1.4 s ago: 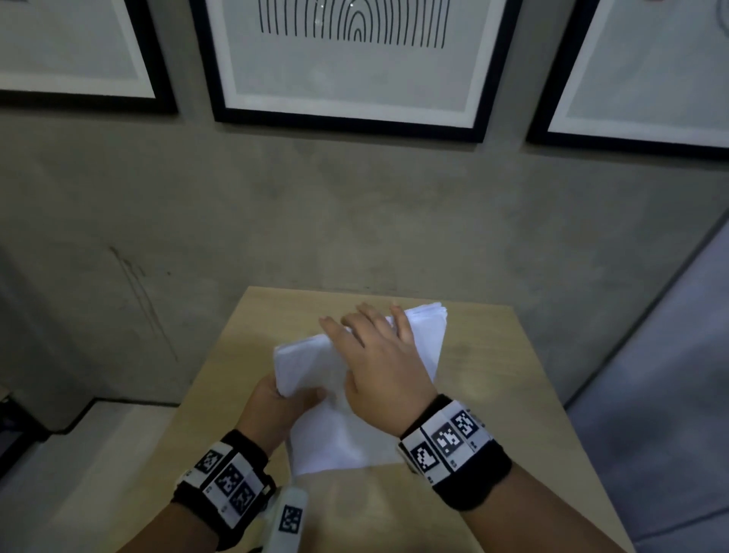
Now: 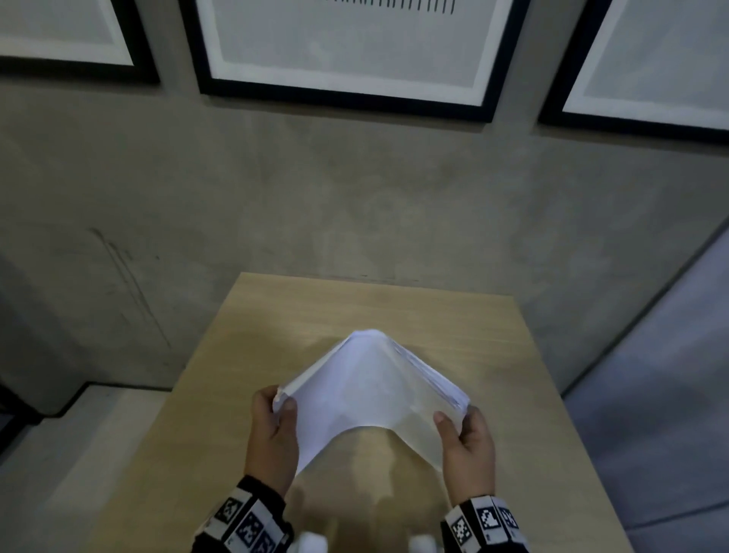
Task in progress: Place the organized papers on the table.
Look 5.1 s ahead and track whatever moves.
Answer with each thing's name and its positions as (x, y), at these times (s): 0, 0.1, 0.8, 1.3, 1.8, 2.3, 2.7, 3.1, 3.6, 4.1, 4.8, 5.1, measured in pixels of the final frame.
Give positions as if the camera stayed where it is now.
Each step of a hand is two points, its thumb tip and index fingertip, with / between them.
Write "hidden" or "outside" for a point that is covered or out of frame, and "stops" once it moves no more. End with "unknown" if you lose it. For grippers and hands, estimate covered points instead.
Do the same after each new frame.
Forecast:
stack of white papers: (369, 384) (369, 387) (360, 376) (371, 409) (378, 345) (369, 391) (362, 393) (364, 397) (373, 408) (375, 417) (373, 413) (373, 383)
left hand: (289, 401)/(289, 398) (293, 403)/(283, 390) (313, 322)/(283, 283) (310, 349)/(295, 324) (324, 331)/(314, 310) (312, 339)/(293, 331) (284, 318)/(284, 320) (305, 390)/(294, 379) (314, 401)/(293, 371) (324, 396)/(306, 377) (353, 430)/(322, 379) (348, 416)/(310, 382)
right hand: (437, 417)/(441, 412) (435, 417)/(444, 410) (429, 361)/(415, 360) (492, 368)/(464, 346) (449, 352)/(452, 334) (448, 366)/(430, 363) (454, 349)/(437, 364) (465, 383)/(439, 386) (449, 389)/(452, 374) (456, 374)/(451, 376) (443, 386)/(408, 386) (452, 389)/(428, 391)

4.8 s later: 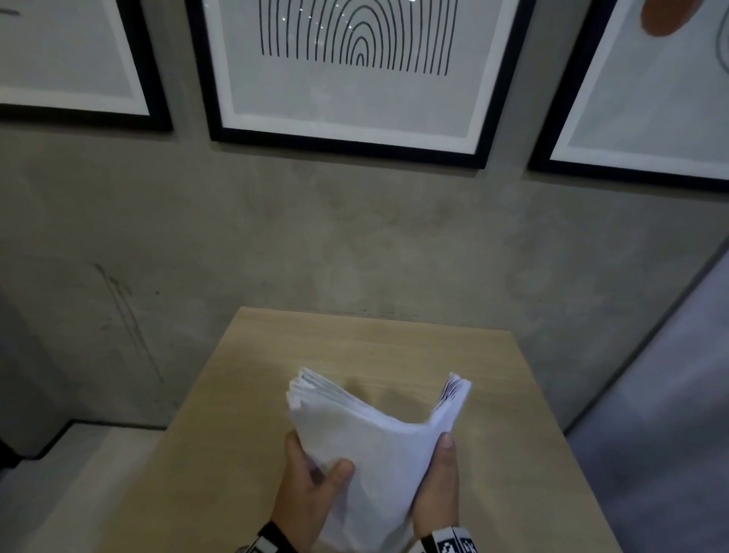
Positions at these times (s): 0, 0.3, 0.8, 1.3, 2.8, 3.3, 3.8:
stack of white papers: (376, 462) (376, 429) (372, 420) (380, 390) (339, 447) (315, 413) (316, 410)
left hand: (358, 483)/(324, 424) (351, 465)/(311, 428) (349, 460)/(307, 440) (328, 426)/(309, 421) (289, 466)/(282, 441) unknown
right hand: (448, 433)/(411, 431) (456, 436)/(431, 436) (427, 440)/(424, 439) (428, 435)/(432, 429) unknown

